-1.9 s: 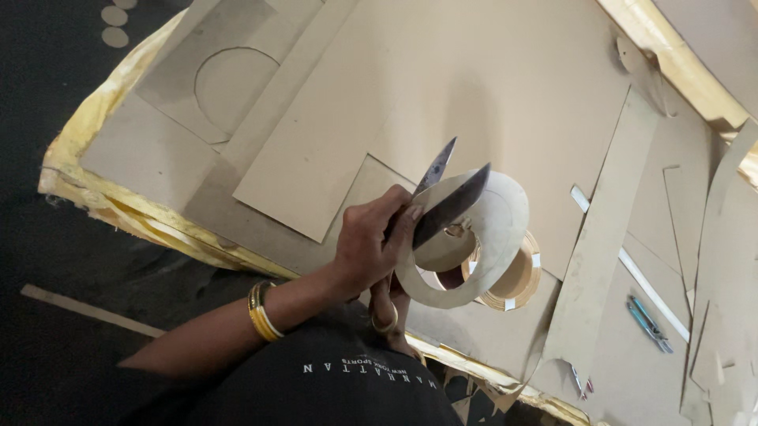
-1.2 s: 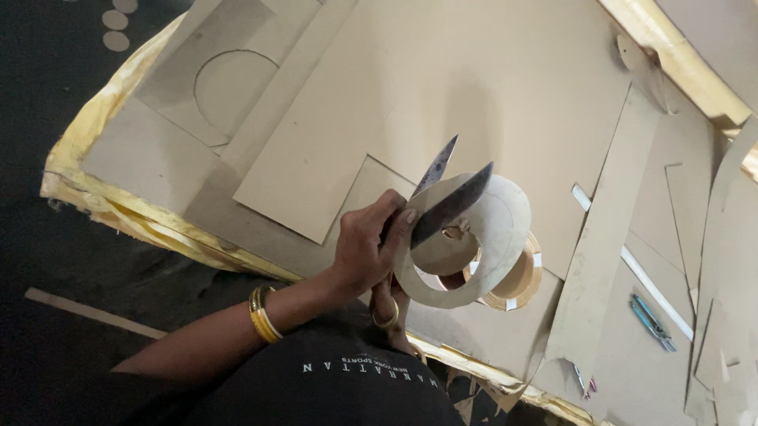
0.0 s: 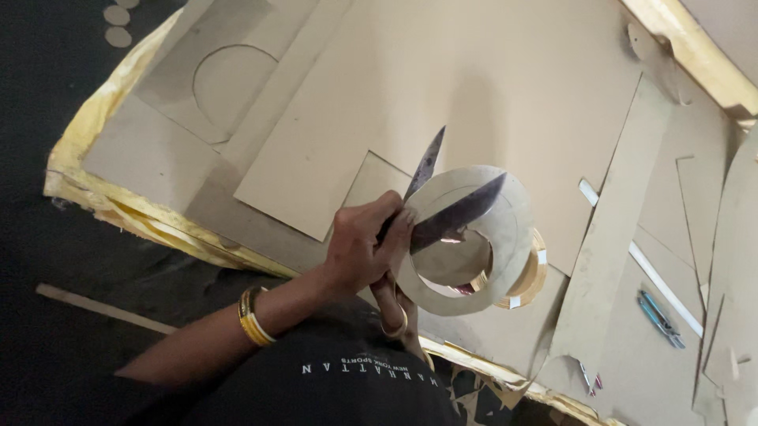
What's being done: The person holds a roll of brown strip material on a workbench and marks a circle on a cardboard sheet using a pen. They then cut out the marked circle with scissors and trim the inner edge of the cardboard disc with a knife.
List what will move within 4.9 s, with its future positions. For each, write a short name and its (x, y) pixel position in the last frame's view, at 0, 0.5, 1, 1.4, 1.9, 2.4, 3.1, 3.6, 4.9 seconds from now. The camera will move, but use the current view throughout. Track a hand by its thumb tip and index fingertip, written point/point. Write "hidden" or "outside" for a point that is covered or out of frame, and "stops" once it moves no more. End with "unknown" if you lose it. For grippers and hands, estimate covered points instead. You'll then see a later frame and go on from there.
round cardboard disc: (464, 239) (454, 233) (462, 237) (458, 231) (449, 232) (466, 239) (466, 237) (457, 236) (475, 247)
left hand: (411, 213)/(400, 217) (405, 208)/(393, 216) (415, 201)/(404, 200) (414, 203)/(402, 206) (411, 186)/(397, 184) (418, 203)/(410, 201) (411, 208)/(403, 209) (425, 192)/(413, 190) (422, 208)/(413, 205)
right hand: (377, 279)/(383, 258) (372, 269)/(378, 245) (371, 278)/(369, 257) (370, 271)/(366, 265) (362, 278)/(356, 268) (369, 274)/(366, 258) (379, 268)/(377, 262) (368, 273)/(362, 268) (371, 275)/(366, 272)

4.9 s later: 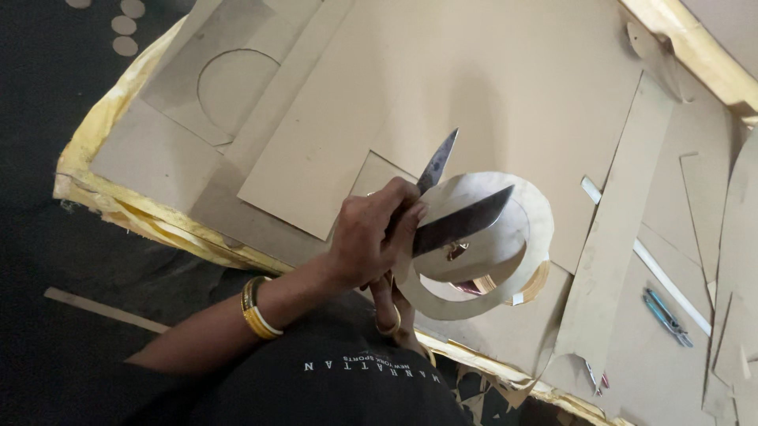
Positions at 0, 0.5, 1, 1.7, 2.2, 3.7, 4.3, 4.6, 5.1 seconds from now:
round cardboard disc: (476, 243) (476, 240) (473, 239) (482, 245) (478, 237) (490, 248) (479, 226) (490, 244) (484, 231)
left hand: (424, 205)/(414, 203) (422, 208)/(415, 205) (415, 209)/(411, 208) (436, 204)/(430, 196) (428, 207)/(421, 204) (433, 205)/(425, 198) (436, 184)/(430, 175) (433, 206)/(431, 197) (426, 194)/(423, 188)
right hand: (375, 274)/(369, 271) (374, 272)/(378, 262) (377, 269)/(379, 260) (377, 269)/(372, 264) (380, 277)/(381, 267) (375, 271)/(382, 262) (377, 268)/(371, 263) (383, 269)/(380, 272) (376, 264)/(377, 251)

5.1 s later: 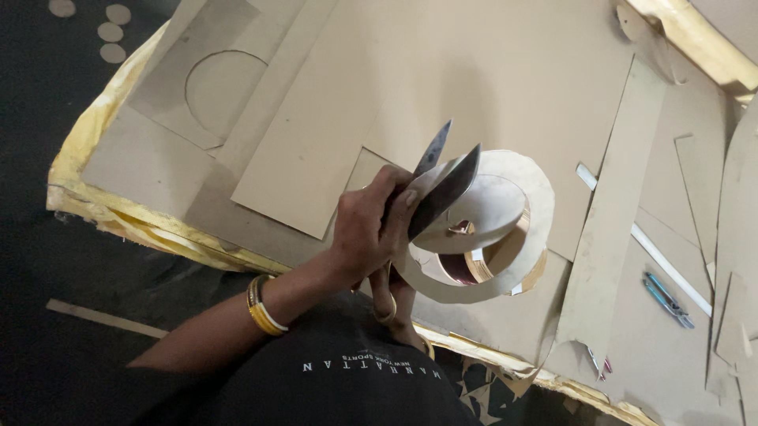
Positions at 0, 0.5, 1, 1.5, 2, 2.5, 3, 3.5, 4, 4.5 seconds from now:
large metal scissors: (418, 220) (418, 232) (419, 226) (413, 224) (423, 233) (421, 231) (424, 228) (422, 232) (432, 243) (426, 228)
round cardboard disc: (475, 224) (469, 232) (470, 231) (458, 226) (477, 242) (478, 236) (477, 235) (476, 236) (497, 250) (480, 229)
left hand: (415, 189)/(412, 183) (422, 202)/(416, 199) (418, 195)/(413, 197) (419, 188)/(413, 181) (427, 209)/(421, 206) (434, 191)/(427, 186) (428, 199)/(424, 196) (440, 187)/(431, 180) (435, 208)/(432, 203) (443, 184)/(432, 182)
right hand: (372, 260)/(372, 248) (378, 267)/(374, 267) (373, 266)/(372, 263) (368, 264)/(363, 269) (377, 268)/(374, 268) (374, 259)/(369, 256) (371, 266)/(368, 260) (373, 265)/(372, 263) (376, 265)/(379, 262) (374, 263)/(367, 262)

